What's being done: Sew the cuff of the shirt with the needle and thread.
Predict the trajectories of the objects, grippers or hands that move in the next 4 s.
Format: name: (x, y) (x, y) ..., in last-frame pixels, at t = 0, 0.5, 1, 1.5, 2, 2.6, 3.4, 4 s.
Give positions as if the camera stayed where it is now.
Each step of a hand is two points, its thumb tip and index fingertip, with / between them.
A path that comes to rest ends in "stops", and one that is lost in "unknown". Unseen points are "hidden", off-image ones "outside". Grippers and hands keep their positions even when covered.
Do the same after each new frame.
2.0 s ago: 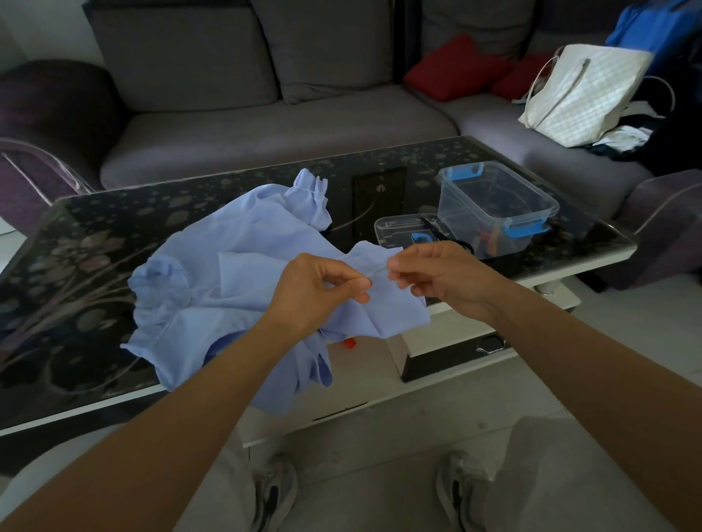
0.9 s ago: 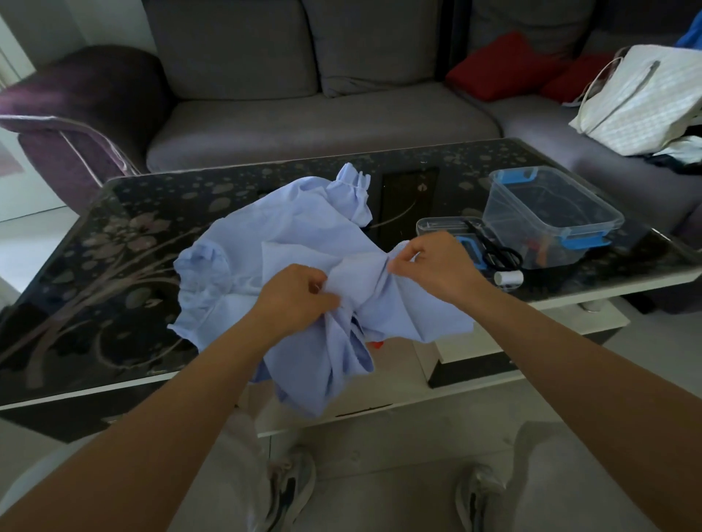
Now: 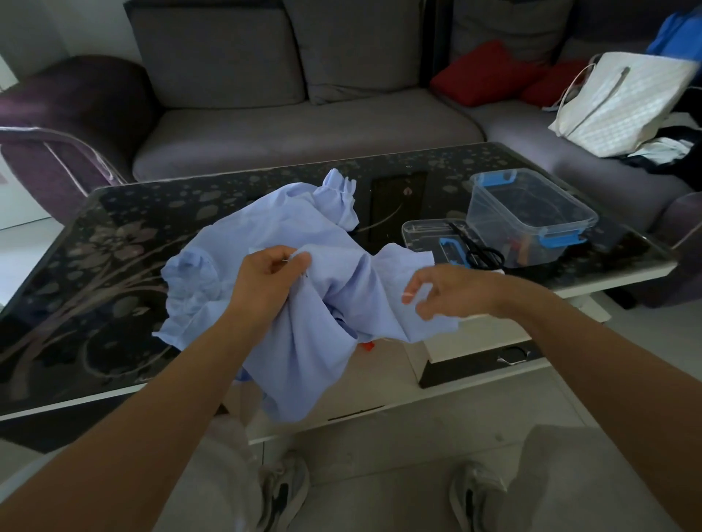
sewing needle with white thread: (382, 258) (355, 254) (339, 266) (341, 270) (336, 280) (335, 278) (332, 273) (330, 266)
left hand: (306, 250)/(302, 271) (317, 261)/(315, 271) (317, 266)/(320, 269) (319, 271)/(325, 273) (320, 277)/(308, 288) (314, 275)/(322, 280) (324, 280)/(334, 284) (322, 272)/(334, 275)
right hand: (415, 315)/(401, 304) (357, 257)/(347, 261) (349, 265)/(332, 263) (351, 270)/(329, 251) (342, 282)/(338, 285) (342, 276)/(334, 279) (333, 270)/(340, 279) (334, 264)/(323, 261)

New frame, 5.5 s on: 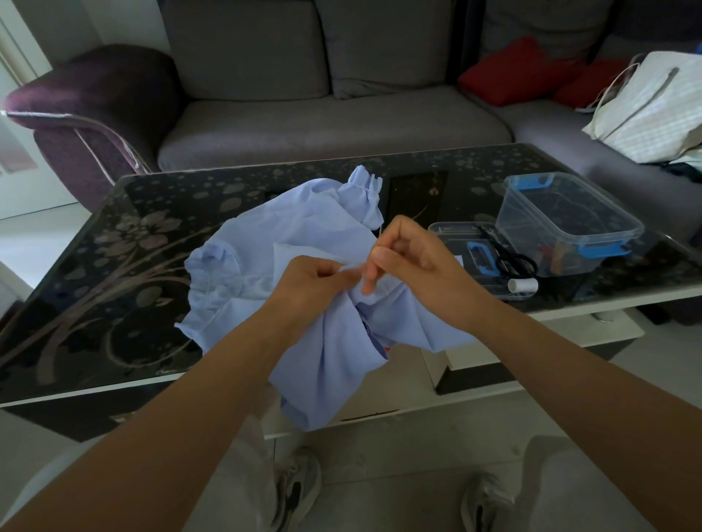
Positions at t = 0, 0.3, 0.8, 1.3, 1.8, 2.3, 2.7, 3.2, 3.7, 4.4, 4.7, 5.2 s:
sewing needle with white thread: (364, 268) (401, 357) (386, 267) (379, 264) (390, 321) (380, 284) (373, 257) (380, 250) (386, 231) (365, 257) (367, 259) (369, 271)
left hand: (355, 269)/(346, 289) (336, 253)/(339, 267) (344, 259)/(346, 267) (341, 257)/(343, 255) (344, 248)/(337, 250) (348, 260)/(361, 275) (341, 291)/(335, 277) (328, 249)/(342, 252) (344, 250)/(349, 255) (342, 250)/(348, 259) (349, 248)/(349, 259) (346, 255)/(348, 263)
right hand: (372, 252)/(374, 258) (422, 405)/(428, 407) (354, 280)/(363, 282) (354, 271)/(358, 273) (394, 350)/(395, 350) (363, 256)/(352, 253) (357, 264)/(365, 270) (365, 261)/(370, 268) (398, 240)/(376, 239) (385, 253)/(364, 252) (384, 255)/(363, 255) (385, 270)/(356, 248)

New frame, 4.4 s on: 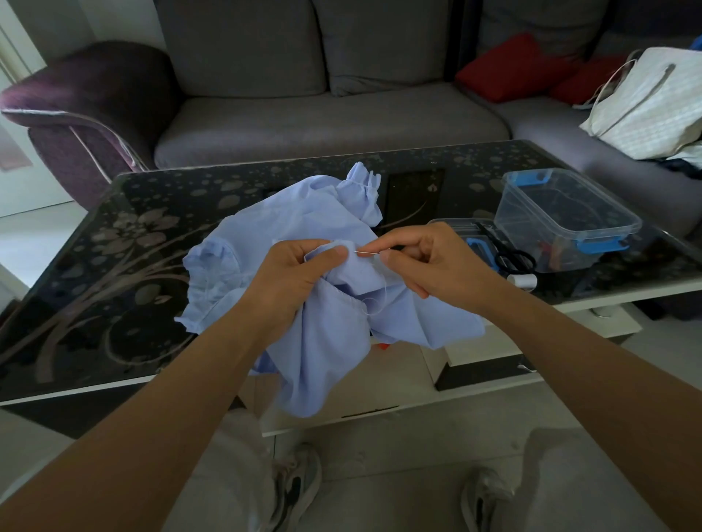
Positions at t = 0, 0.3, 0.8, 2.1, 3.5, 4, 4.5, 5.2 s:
sewing needle with white thread: (365, 252) (367, 254) (369, 266) (372, 268) (370, 257) (354, 255) (418, 326) (386, 274)
left hand: (342, 245)/(348, 255) (349, 243)/(349, 255) (346, 251)/(349, 259) (348, 260)/(352, 277) (357, 250)/(362, 266) (350, 253)/(353, 270) (336, 234)/(333, 247) (344, 243)/(347, 259)
right hand: (385, 249)/(364, 248) (384, 250)/(363, 251) (385, 266)/(356, 244) (381, 271)/(386, 279) (388, 227)/(383, 219) (361, 240)/(358, 247) (420, 328)/(418, 339) (359, 287)/(359, 290)

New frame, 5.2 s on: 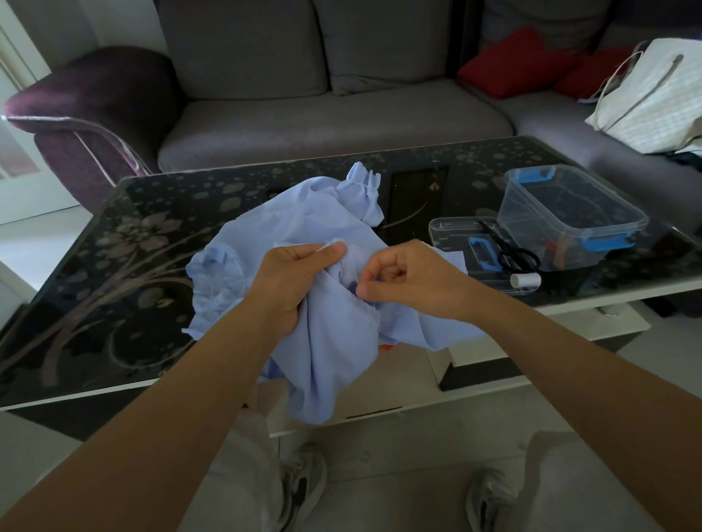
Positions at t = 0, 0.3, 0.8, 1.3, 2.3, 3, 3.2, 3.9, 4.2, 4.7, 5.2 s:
sewing needle with white thread: (386, 275) (397, 324) (377, 250) (366, 255) (371, 265) (372, 268) (371, 267) (370, 263) (363, 256) (354, 256) (353, 254)
left hand: (343, 245)/(346, 261) (344, 241)/(347, 253) (337, 246)/(348, 263) (336, 246)/(347, 261) (351, 256)/(353, 270) (350, 264)/(361, 276) (351, 261)/(362, 270) (354, 257)/(358, 277) (353, 255)/(356, 270) (357, 255)/(360, 276) (360, 249)/(363, 270)
right hand: (358, 289)/(359, 292) (398, 332)/(401, 334) (380, 254)/(367, 251) (378, 253)/(362, 253) (382, 267)/(366, 262) (386, 263)/(375, 271) (385, 262)/(373, 272) (382, 260)/(372, 269) (375, 255)/(373, 267) (377, 257)/(367, 252) (364, 253)/(367, 246)

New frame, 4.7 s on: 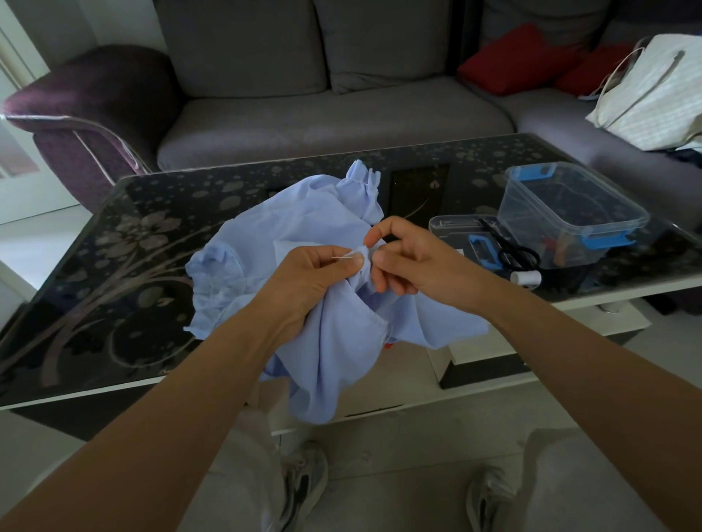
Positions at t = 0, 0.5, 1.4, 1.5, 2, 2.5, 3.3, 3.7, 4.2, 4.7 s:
sewing needle with white thread: (353, 255) (353, 252) (398, 266) (389, 254) (370, 257) (400, 342) (380, 243) (365, 248) stops
left hand: (356, 254)/(360, 274) (359, 247)/(362, 268) (334, 238)/(338, 258) (335, 238)/(339, 257) (341, 241)/(346, 260) (338, 237)/(341, 254) (348, 246)/(347, 258) (342, 242)/(342, 255) (337, 245)/(333, 249) (337, 245)/(332, 248)
right hand: (376, 255)/(366, 250) (364, 251)/(366, 244) (385, 291)/(388, 290) (368, 267)/(376, 267) (348, 263)/(354, 265) (397, 351)/(397, 350) (375, 251)/(375, 251) (376, 253)/(367, 253) (378, 259)/(358, 250) (378, 259)/(360, 251)

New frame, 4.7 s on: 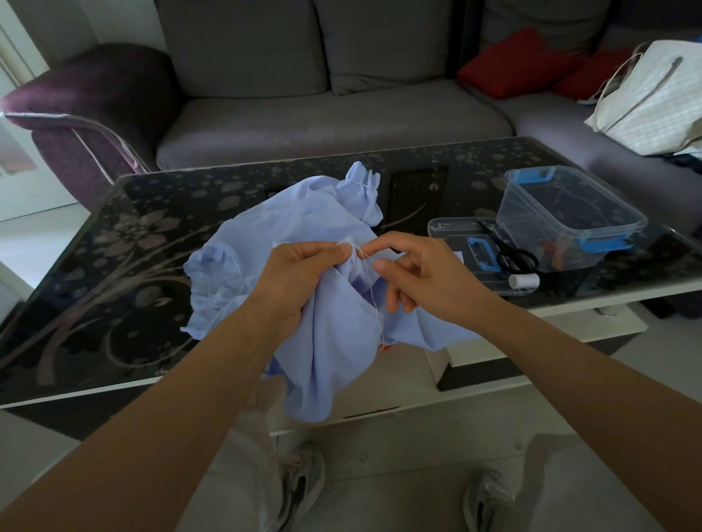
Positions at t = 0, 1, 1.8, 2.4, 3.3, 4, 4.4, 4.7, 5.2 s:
sewing needle with white thread: (362, 253) (362, 254) (360, 249) (361, 248) (362, 245) (371, 264) (362, 257) (372, 267) (359, 254)
left hand: (337, 247)/(332, 249) (342, 248)/(343, 249) (342, 244)/(344, 246) (343, 242)/(340, 242) (356, 247)/(364, 268) (363, 256)/(354, 279) (358, 252)/(354, 271) (363, 263)/(352, 285) (358, 244)/(349, 256)
right hand: (378, 261)/(360, 253) (377, 263)/(364, 255) (373, 260)/(362, 255) (373, 259)/(364, 256) (360, 263)/(371, 259) (387, 233)/(396, 241) (384, 257)/(384, 268) (398, 245)/(402, 252) (393, 283)/(397, 287)

